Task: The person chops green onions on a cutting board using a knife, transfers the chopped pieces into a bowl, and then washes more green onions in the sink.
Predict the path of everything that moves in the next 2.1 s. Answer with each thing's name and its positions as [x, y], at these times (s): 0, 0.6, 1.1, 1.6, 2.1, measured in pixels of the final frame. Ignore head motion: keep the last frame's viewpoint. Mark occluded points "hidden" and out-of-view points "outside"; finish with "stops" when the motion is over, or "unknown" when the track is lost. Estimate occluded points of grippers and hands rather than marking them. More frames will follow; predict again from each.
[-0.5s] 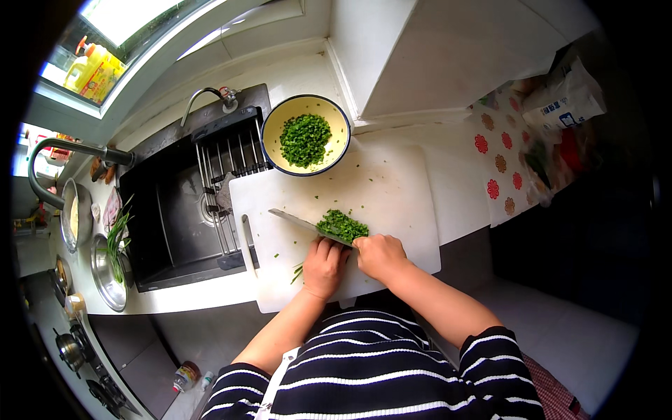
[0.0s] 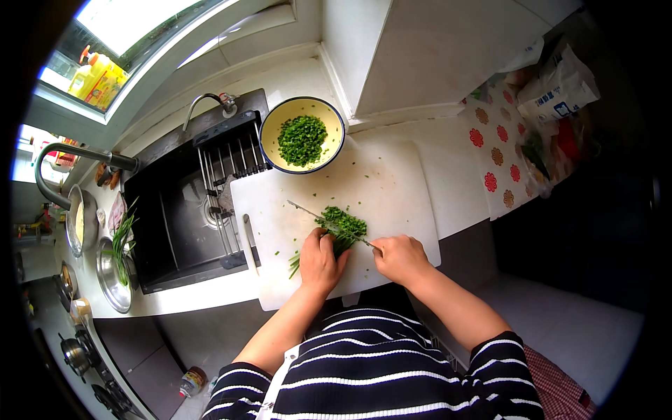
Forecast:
kitchen knife: [336, 226] [333, 236] [323, 232] [337, 237] [333, 238]

